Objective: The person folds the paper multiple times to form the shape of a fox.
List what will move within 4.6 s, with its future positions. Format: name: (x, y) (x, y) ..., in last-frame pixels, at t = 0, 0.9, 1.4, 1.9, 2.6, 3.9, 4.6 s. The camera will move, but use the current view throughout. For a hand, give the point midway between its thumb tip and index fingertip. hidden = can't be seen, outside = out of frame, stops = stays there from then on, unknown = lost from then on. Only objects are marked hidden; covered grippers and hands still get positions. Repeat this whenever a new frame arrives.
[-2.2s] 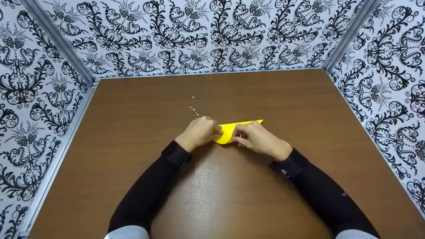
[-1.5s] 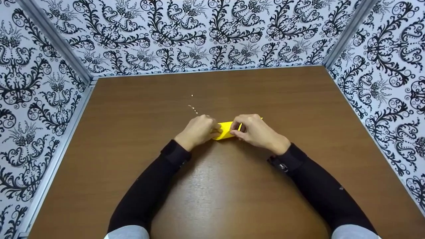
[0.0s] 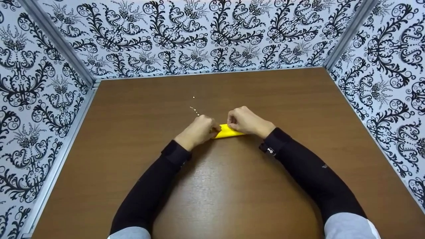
left hand: (220, 135) (220, 134) (220, 134) (220, 134) (222, 131) (230, 138) (229, 139)

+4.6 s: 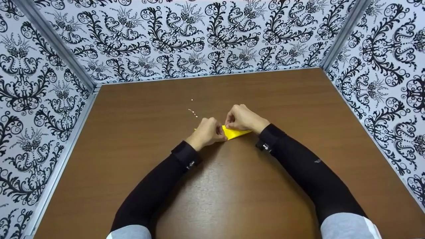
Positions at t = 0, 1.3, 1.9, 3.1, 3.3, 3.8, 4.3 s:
left hand: (226, 139) (214, 143) (221, 134) (223, 138) stops
right hand: (227, 128) (227, 128) (227, 128) (230, 125) (230, 130) (229, 139) (229, 140)

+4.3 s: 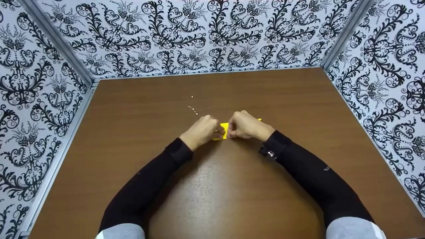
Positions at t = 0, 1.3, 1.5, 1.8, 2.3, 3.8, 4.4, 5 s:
right hand: (230, 138) (244, 135) (247, 134) (248, 134) (249, 134) (258, 121) stops

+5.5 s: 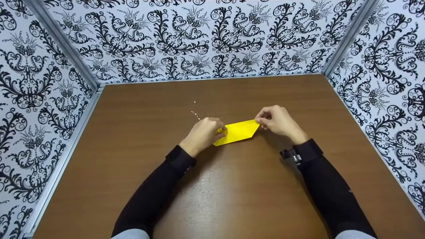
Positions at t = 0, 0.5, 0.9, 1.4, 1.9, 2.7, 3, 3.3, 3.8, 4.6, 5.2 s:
yellow origami paper: (231, 133) (231, 130) (230, 128) (229, 124) (229, 115) (237, 117) (237, 118) (237, 121) (237, 123) (236, 121) (231, 116)
left hand: (228, 135) (229, 127) (229, 128) (226, 124) (226, 118) (232, 123) (233, 124) (234, 125) (235, 127) (234, 125) (229, 118)
right hand: (258, 123) (256, 120) (254, 117) (254, 111) (250, 111) (246, 118) (246, 119) (245, 121) (245, 117) (244, 119) (238, 127)

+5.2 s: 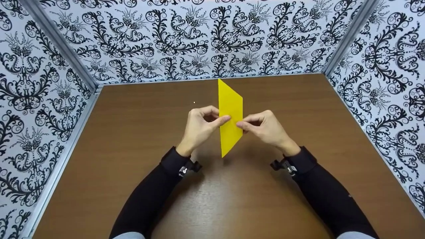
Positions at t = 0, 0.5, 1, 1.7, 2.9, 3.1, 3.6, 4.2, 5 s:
yellow origami paper: (232, 118) (228, 115) (227, 113) (226, 112) (234, 129) (235, 131) (234, 132) (234, 131) (235, 138)
left hand: (229, 119) (225, 115) (223, 113) (223, 114) (234, 131) (235, 134) (231, 131) (226, 127) (229, 145)
right hand: (238, 128) (236, 132) (236, 134) (236, 133) (245, 115) (246, 116) (247, 117) (253, 120) (256, 129)

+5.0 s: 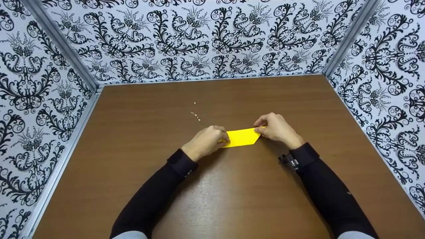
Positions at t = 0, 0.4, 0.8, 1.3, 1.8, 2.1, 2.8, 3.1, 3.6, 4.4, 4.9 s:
right hand: (257, 130) (260, 129) (262, 130) (262, 131) (259, 132) (255, 137) (245, 150) (244, 154) (242, 156) stops

